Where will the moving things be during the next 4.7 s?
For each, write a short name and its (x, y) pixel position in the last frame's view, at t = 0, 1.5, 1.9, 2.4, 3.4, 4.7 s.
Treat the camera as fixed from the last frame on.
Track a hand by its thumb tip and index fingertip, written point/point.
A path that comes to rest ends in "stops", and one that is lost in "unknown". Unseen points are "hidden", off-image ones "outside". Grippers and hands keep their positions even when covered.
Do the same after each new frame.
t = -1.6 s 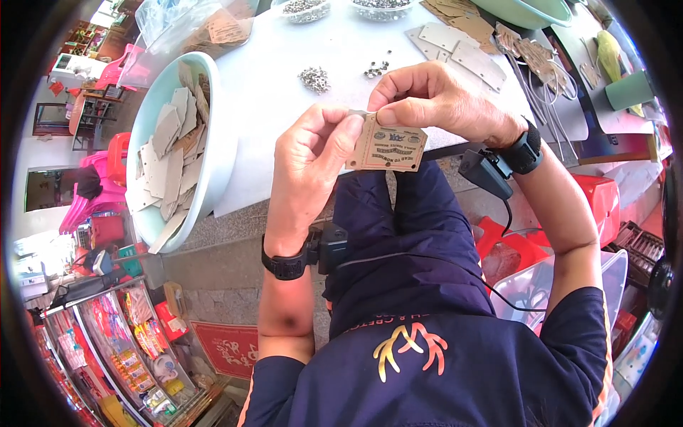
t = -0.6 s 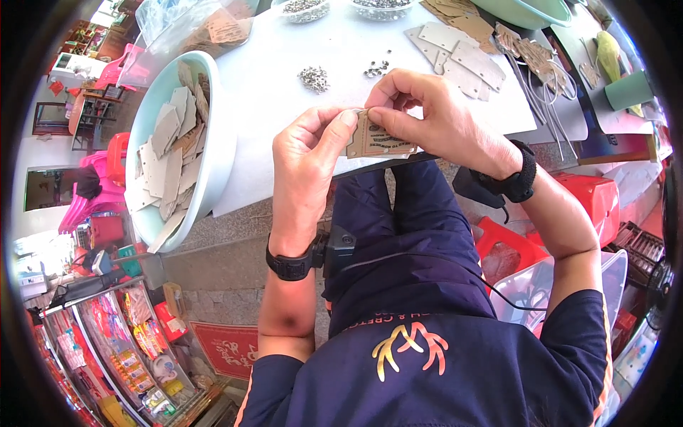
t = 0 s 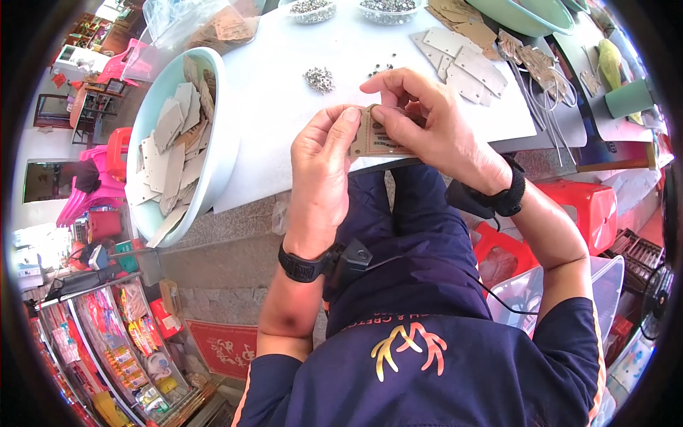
brown printed tag with grey backing card and rivets: (379, 133) (408, 141) (410, 145) (408, 156) (370, 132) (355, 142)
left hand: (350, 112)/(362, 108) (378, 113)/(393, 110) (394, 123)/(396, 113) (391, 132)/(387, 121) (352, 120)/(349, 102) (329, 132)/(328, 121)
right hand: (382, 115)/(370, 97) (418, 122)/(409, 106) (417, 122)/(408, 98) (412, 130)/(407, 129) (378, 110)/(369, 107) (390, 111)/(388, 113)

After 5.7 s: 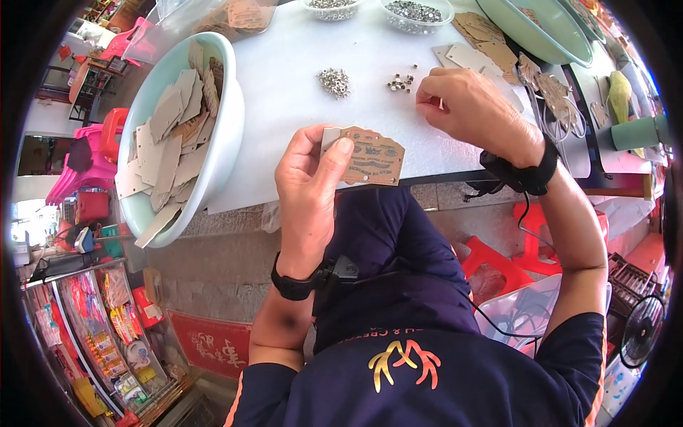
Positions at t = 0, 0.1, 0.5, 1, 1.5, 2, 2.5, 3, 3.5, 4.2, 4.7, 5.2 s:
brown printed tag with grey backing card and rivets: (365, 156) (367, 157) (368, 156) (370, 156) (370, 153) (373, 153) (380, 154) (379, 153) (364, 145) (321, 156) (327, 157) (328, 155)
left hand: (343, 141)/(344, 129) (346, 141)/(346, 129) (348, 144)/(348, 131) (354, 144)/(352, 131) (362, 142)/(358, 134) (366, 145)/(364, 138) (371, 150)/(360, 143) (363, 147)/(353, 132) (336, 134)/(337, 117) (323, 157)/(320, 131) (332, 156)/(331, 133) (332, 155)/(332, 131)
right hand: (430, 104)/(434, 103) (431, 104)/(436, 102) (430, 107)/(436, 101) (403, 126)/(406, 120) (383, 144)/(383, 136) (385, 139)/(387, 126) (396, 147)/(395, 131) (385, 135)/(382, 124) (403, 142)/(395, 147) (380, 88)/(380, 87) (359, 86)/(366, 85) (369, 81)/(373, 83)

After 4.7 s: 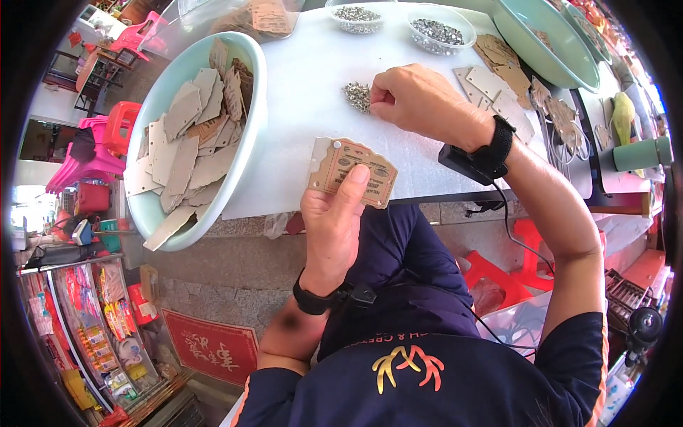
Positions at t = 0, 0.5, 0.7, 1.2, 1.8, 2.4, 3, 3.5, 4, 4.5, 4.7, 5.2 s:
brown printed tag with grey backing card and rivets: (353, 172) (355, 170) (356, 170) (356, 170) (362, 175) (361, 184) (344, 179) (369, 165) (380, 178) (359, 160) (373, 161) (365, 155)
left hand: (359, 172)/(358, 149) (359, 171)/(359, 146) (361, 170)/(360, 145) (358, 170)/(360, 149) (364, 176)/(363, 153) (366, 181)/(374, 174) (352, 179)/(346, 158) (381, 163)/(388, 148) (387, 170)/(393, 164) (371, 160)/(377, 142) (380, 164)/(383, 141) (369, 158)/(369, 133)
right hand: (382, 103)/(388, 101) (394, 99)/(396, 100) (383, 103)/(392, 101) (400, 109)/(406, 107) (534, 275)/(544, 23) unknown

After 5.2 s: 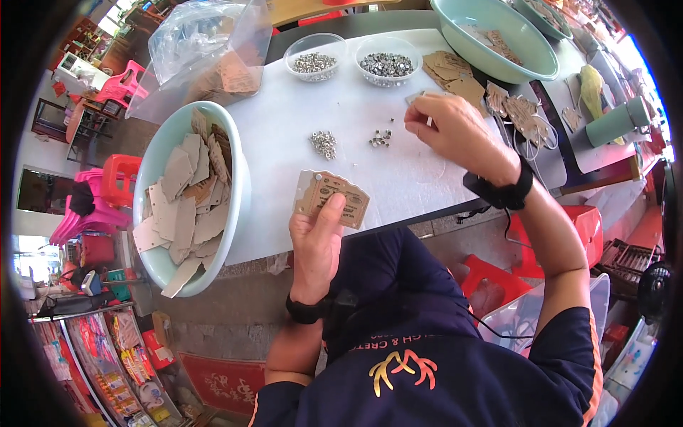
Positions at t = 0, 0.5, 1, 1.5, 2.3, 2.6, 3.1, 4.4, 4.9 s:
brown printed tag with grey backing card and rivets: (332, 199) (335, 198) (335, 201) (325, 212) (334, 205) (338, 209) hidden (333, 200) (330, 204)
left hand: (335, 202)/(333, 179) (341, 197)/(343, 178) (339, 202)/(336, 179) (328, 217)/(323, 194) (341, 206)/(337, 184) (345, 210)/(343, 187) unknown
right hand: (415, 127)/(416, 124) (398, 110)/(398, 109) (396, 113)/(398, 107) (359, 157)/(364, 156) (362, 177)/(361, 177) (363, 192)/(359, 198) (364, 194)/(364, 198) (363, 191)/(360, 185) (365, 204)/(367, 209)

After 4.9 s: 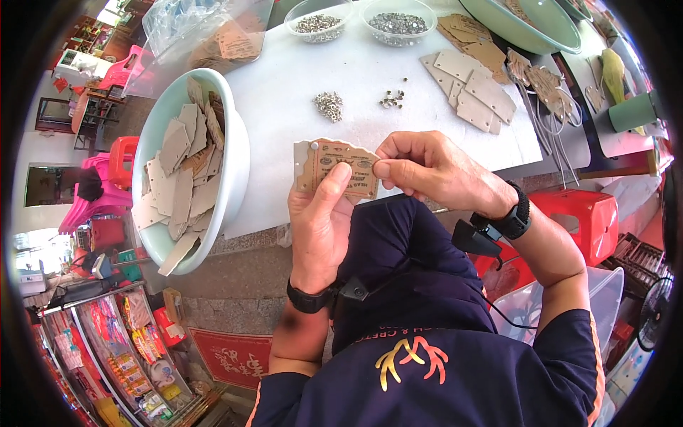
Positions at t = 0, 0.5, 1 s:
right hand: (376, 169)/(379, 175) (367, 98)/(372, 94) (341, 83)/(346, 82)

